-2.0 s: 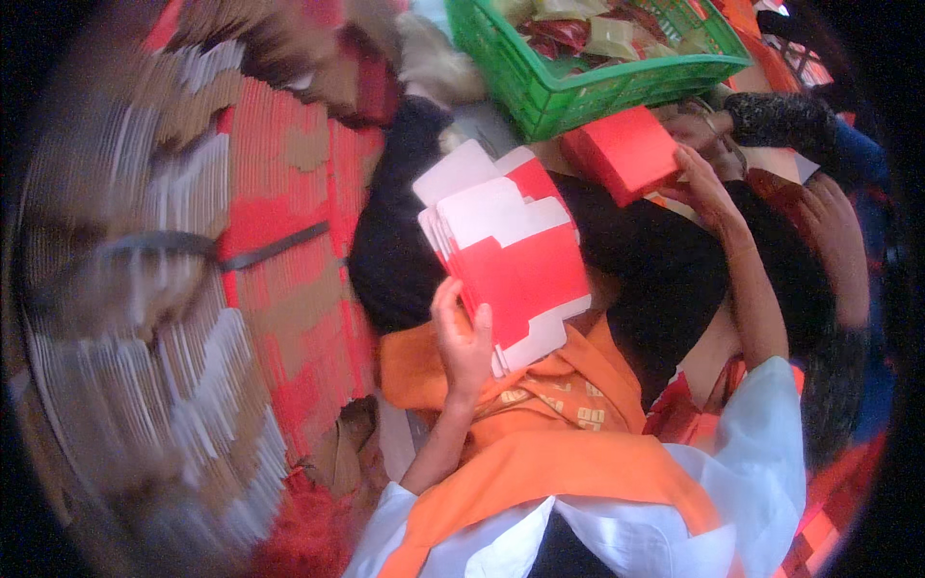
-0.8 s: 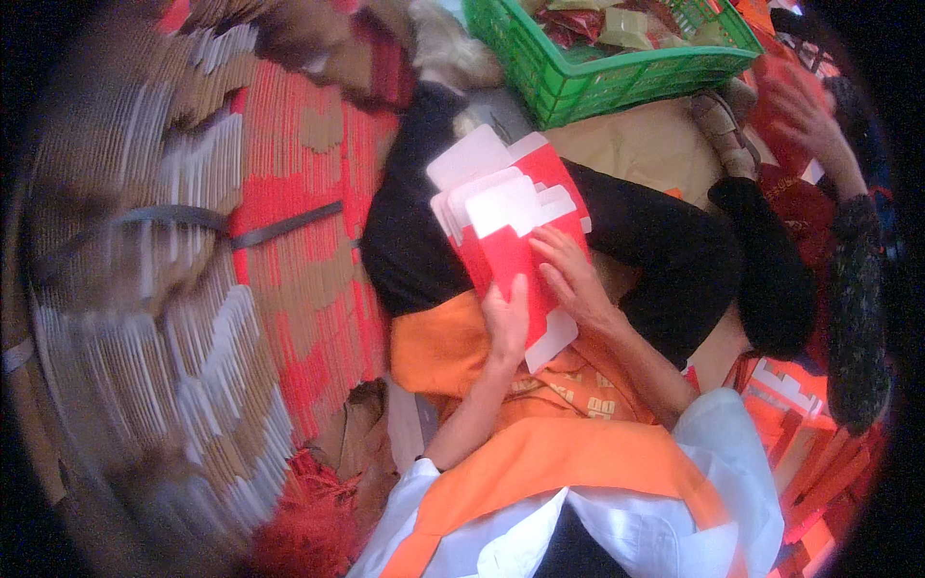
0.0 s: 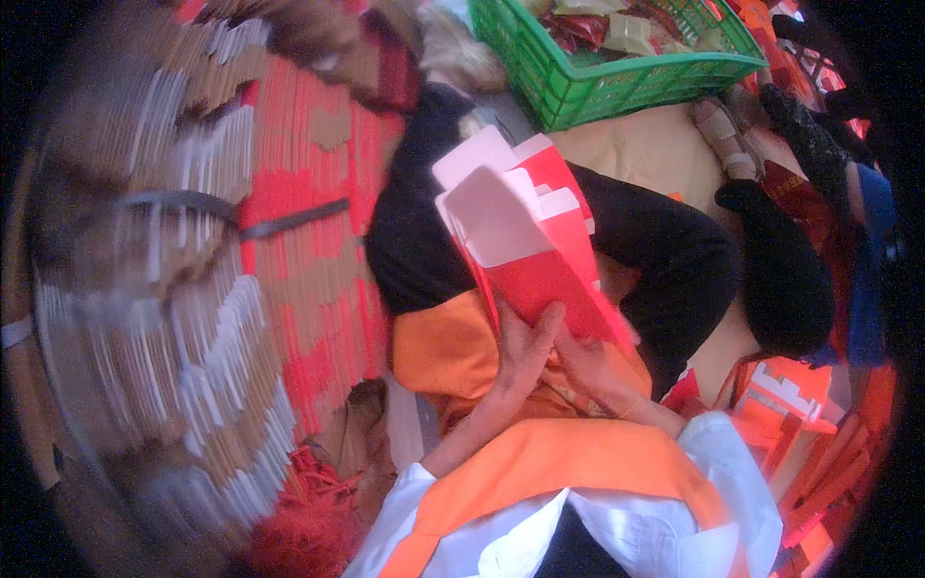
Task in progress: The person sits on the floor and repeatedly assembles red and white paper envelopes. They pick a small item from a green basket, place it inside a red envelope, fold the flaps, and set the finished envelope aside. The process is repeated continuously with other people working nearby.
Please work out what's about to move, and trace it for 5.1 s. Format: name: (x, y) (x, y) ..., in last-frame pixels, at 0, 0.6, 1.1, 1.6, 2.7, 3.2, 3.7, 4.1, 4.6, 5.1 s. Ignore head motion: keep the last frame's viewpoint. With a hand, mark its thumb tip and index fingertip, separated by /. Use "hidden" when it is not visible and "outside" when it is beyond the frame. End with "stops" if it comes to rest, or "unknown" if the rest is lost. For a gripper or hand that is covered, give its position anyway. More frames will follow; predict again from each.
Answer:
red and white paper box: (538, 275) (540, 336) (547, 374) (551, 378) (550, 378) (477, 246) (475, 251) (478, 222) (503, 240) (524, 274)
clear and beige snack packet: hidden hidden hidden hidden hidden hidden (568, 12) (647, 30) (588, 229) (533, 230)
left hand: (546, 301)/(511, 269) (526, 364)/(499, 322) (519, 361)/(500, 342) (535, 363)/(525, 342) (545, 364)/(527, 335) (391, 260)/(392, 249) (410, 271)/(401, 264) (415, 248)/(401, 239) (448, 261)/(437, 244) (481, 302)/(475, 277)
right hand: (554, 318)/(548, 300) (579, 339)/(582, 278) (577, 345)/(580, 319) (580, 345)/(575, 327) (566, 346)/(556, 343) outside/(554, 3) (534, 9)/(543, 9) (685, 8)/(691, 12) (553, 178)/(550, 173) (567, 302)/(566, 248)

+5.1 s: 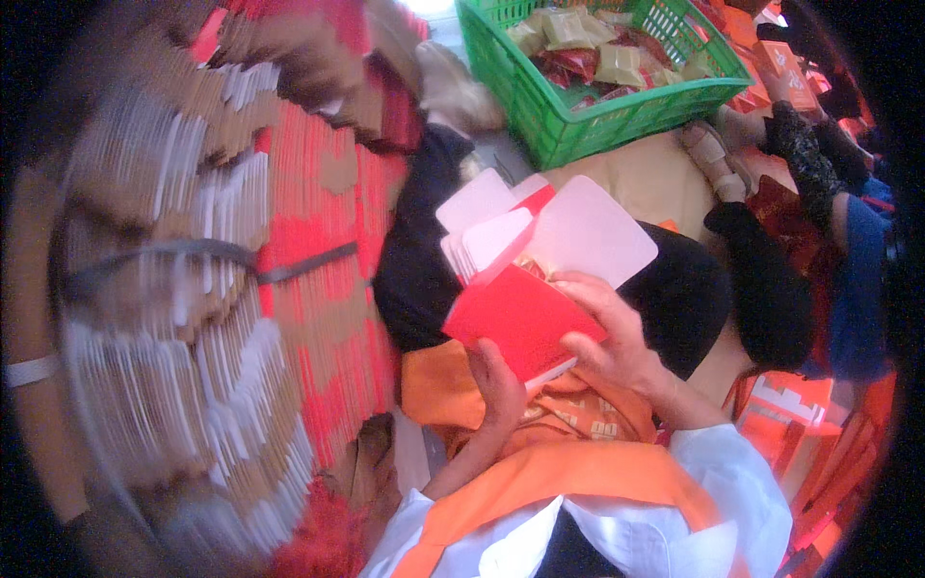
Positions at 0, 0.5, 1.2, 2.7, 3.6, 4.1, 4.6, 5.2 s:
red and white paper box: (526, 311) (560, 413) (556, 416) (563, 420) stops
clear and beige snack packet: (533, 270) (554, 391) hidden hidden hidden hidden hidden hidden
left hand: (486, 338)/(480, 315) (537, 407)/(536, 386) (536, 399)/(523, 381) (537, 400)/(536, 397) (533, 394)/(534, 389) (532, 398)/(530, 390) (536, 400)/(534, 390) (537, 402)/(534, 397)
right hand: (566, 334)/(564, 285) (585, 394)/(584, 391) (582, 392)/(582, 371) (591, 382)/(570, 382) (602, 384)/(582, 383) (590, 401)/(575, 377) (588, 401)/(578, 382) (590, 404)/(580, 388)

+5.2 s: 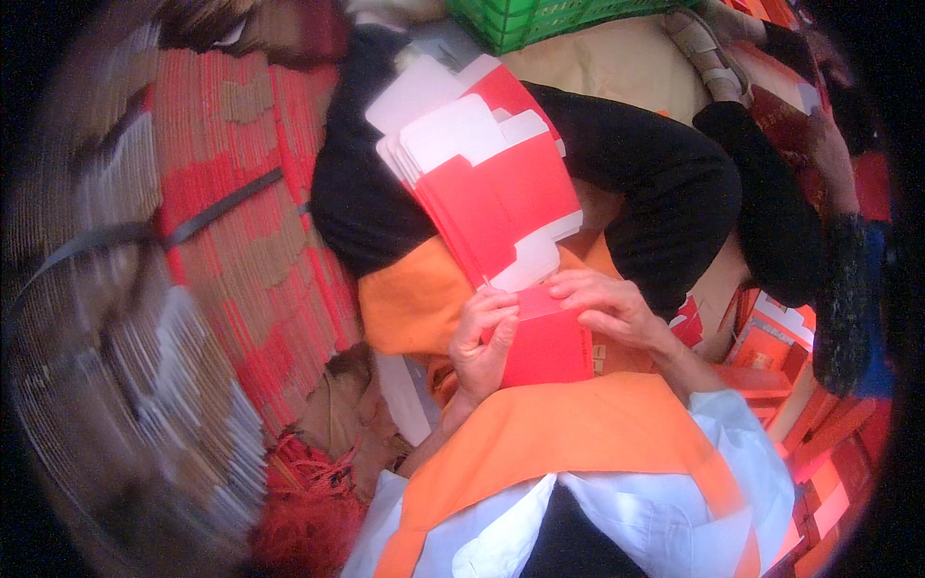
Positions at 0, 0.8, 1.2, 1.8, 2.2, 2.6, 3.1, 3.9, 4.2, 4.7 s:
red and white paper box: (548, 338) (628, 58) (622, 64) stops
red and white paper box: (496, 192) (496, 192) (489, 192) (489, 191) (471, 180) (484, 205) (500, 247) (531, 313) (539, 326) (538, 323)
left hand: (515, 318)/(512, 313) (473, 214)/(413, 188) (463, 208)/(411, 184) (446, 226)/(435, 221) (443, 226)/(435, 222) (494, 231)/(442, 206) (493, 284)/(462, 252) (476, 283)/(464, 266) (496, 307)/(486, 280) (495, 298)/(492, 286)
right hand: (579, 319)/(565, 301) (679, 50)/(667, 49) (651, 61)/(640, 42) (538, 234)/(521, 235) (539, 204)/(521, 195) (505, 247)/(493, 232) (564, 254)/(564, 181) (536, 264)/(530, 238) (526, 270)/(521, 250) (556, 273)/(541, 275)

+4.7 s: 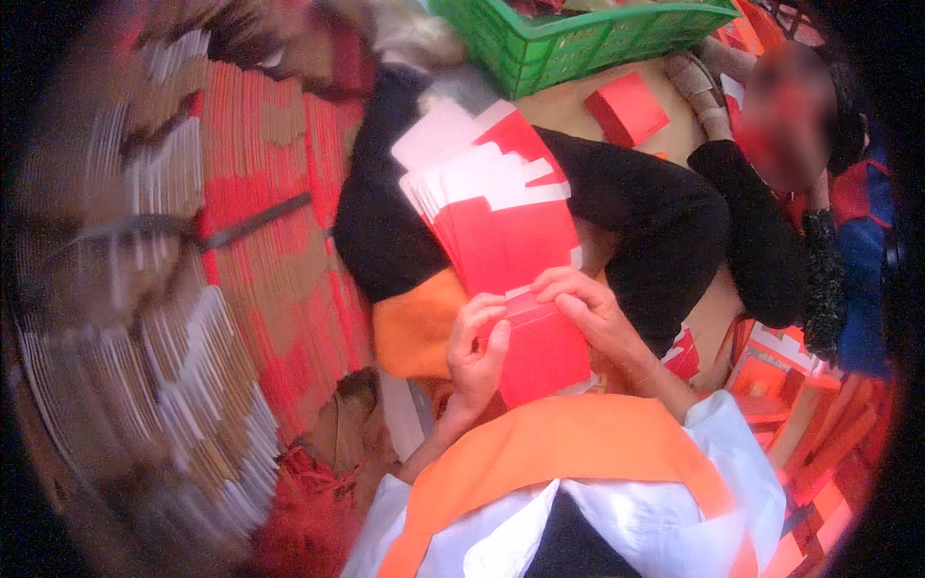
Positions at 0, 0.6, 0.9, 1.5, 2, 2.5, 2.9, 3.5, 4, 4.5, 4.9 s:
red and white paper box: (543, 347) (481, 208) (464, 204) (442, 194) (495, 213) (519, 244) (552, 337) (538, 345) (541, 348) (537, 351) (545, 356)
printed red and beige snack packet: hidden outside outside outside (578, 121) (535, 194) (536, 251) (534, 328) hidden hidden hidden
left hand: (503, 324)/(502, 313) (446, 239)/(421, 209) (402, 237)/(389, 232) (395, 231)/(381, 231) (455, 243)/(432, 226) (476, 280)/(463, 258) (514, 337)/(517, 303) (503, 343)/(496, 336) (523, 345)/(506, 327) (516, 341)/(507, 319) (518, 346)/(518, 339)
right hand: (561, 301)/(547, 303) (574, 7)/(559, 13) (585, 32)/(580, 23) outside (597, 139)/(619, 122) (560, 246)/(557, 210) (570, 340)/(549, 314) (576, 324)/(576, 314) (565, 335)/(560, 313) (566, 322)/(553, 317) (574, 335)/(555, 332)

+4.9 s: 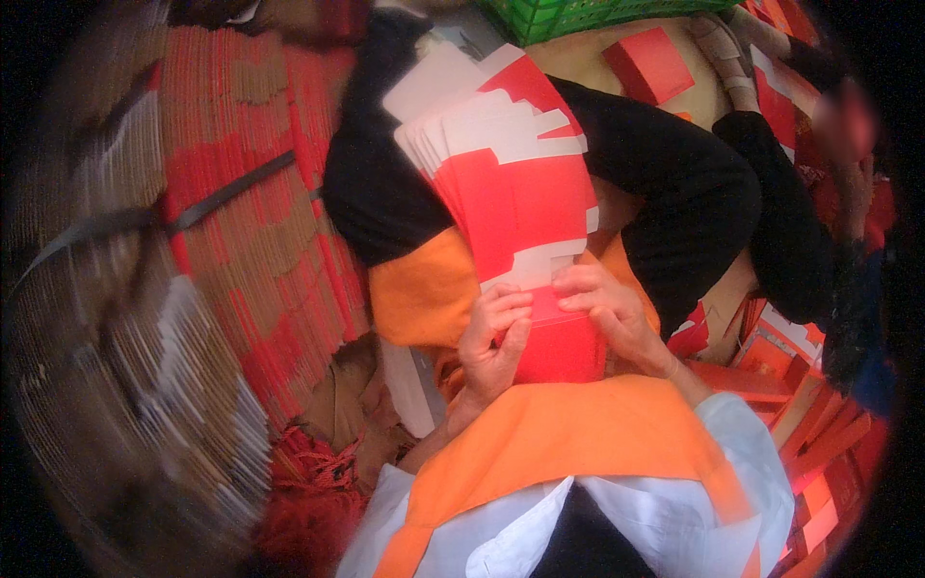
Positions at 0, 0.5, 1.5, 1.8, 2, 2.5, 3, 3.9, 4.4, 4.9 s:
red and white paper box: (555, 337) (569, 322) (612, 61) stops
red and white paper box: (520, 194) (520, 194) (500, 199) (490, 179) (548, 210) (514, 196) (541, 279) (557, 310) (562, 309) (535, 218)
left hand: (525, 320)/(526, 313) (519, 298)/(520, 284) (448, 233)/(441, 232) (450, 246)/(459, 257) (482, 243)/(489, 245) (489, 244)/(486, 232) (525, 317)/(494, 269) (529, 292)/(517, 274) (533, 293)/(527, 284) (479, 223)/(444, 185)
right hand: (586, 311)/(566, 306) (605, 299)/(585, 276) (571, 250)/(548, 245) (587, 235)/(563, 224) (585, 247)/(567, 221) (543, 324)/(523, 317) (583, 290)/(577, 256) (579, 274)/(575, 258) (588, 261)/(577, 266) (620, 66)/(609, 89)

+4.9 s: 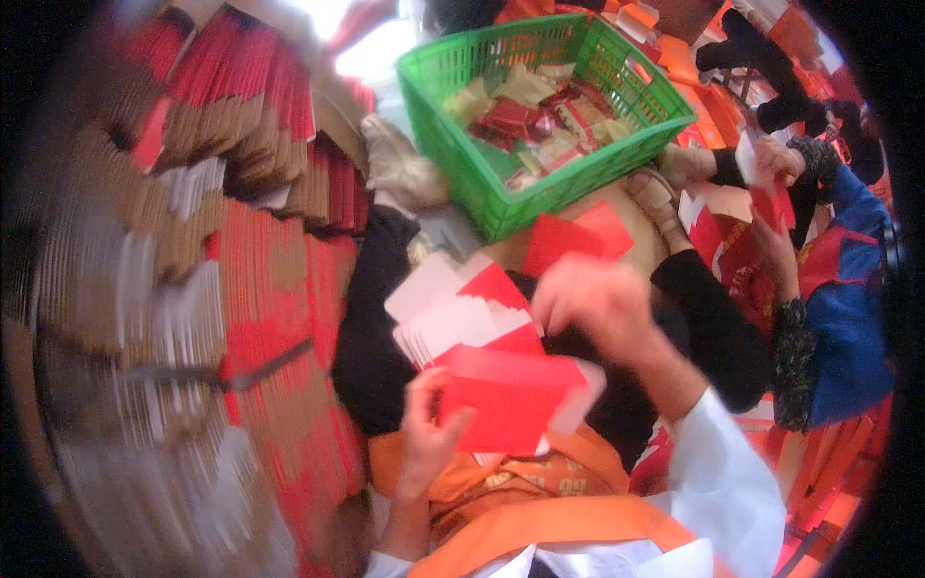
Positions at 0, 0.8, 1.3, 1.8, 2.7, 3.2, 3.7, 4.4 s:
red and white paper box: (509, 400) (470, 377) (451, 353) (469, 382) (525, 468) (525, 478) (521, 483) (530, 484)
red snack packet: (510, 123) (516, 108) (558, 271) (556, 310) (501, 452) hidden hidden hidden
left hand: (466, 407)/(439, 375) (420, 409)/(401, 395) (395, 382)/(395, 367) (419, 404)/(420, 386) (495, 470)/(484, 433) (498, 472)/(467, 451) (500, 468)/(492, 455) (500, 469)/(499, 466)
right hand: (565, 298)/(558, 312) (522, 119)/(517, 113) (619, 218)/(610, 215) (607, 304)/(603, 301) (553, 447)/(538, 435) (552, 449)/(561, 435) (545, 450)/(538, 442) (548, 454)/(535, 459)

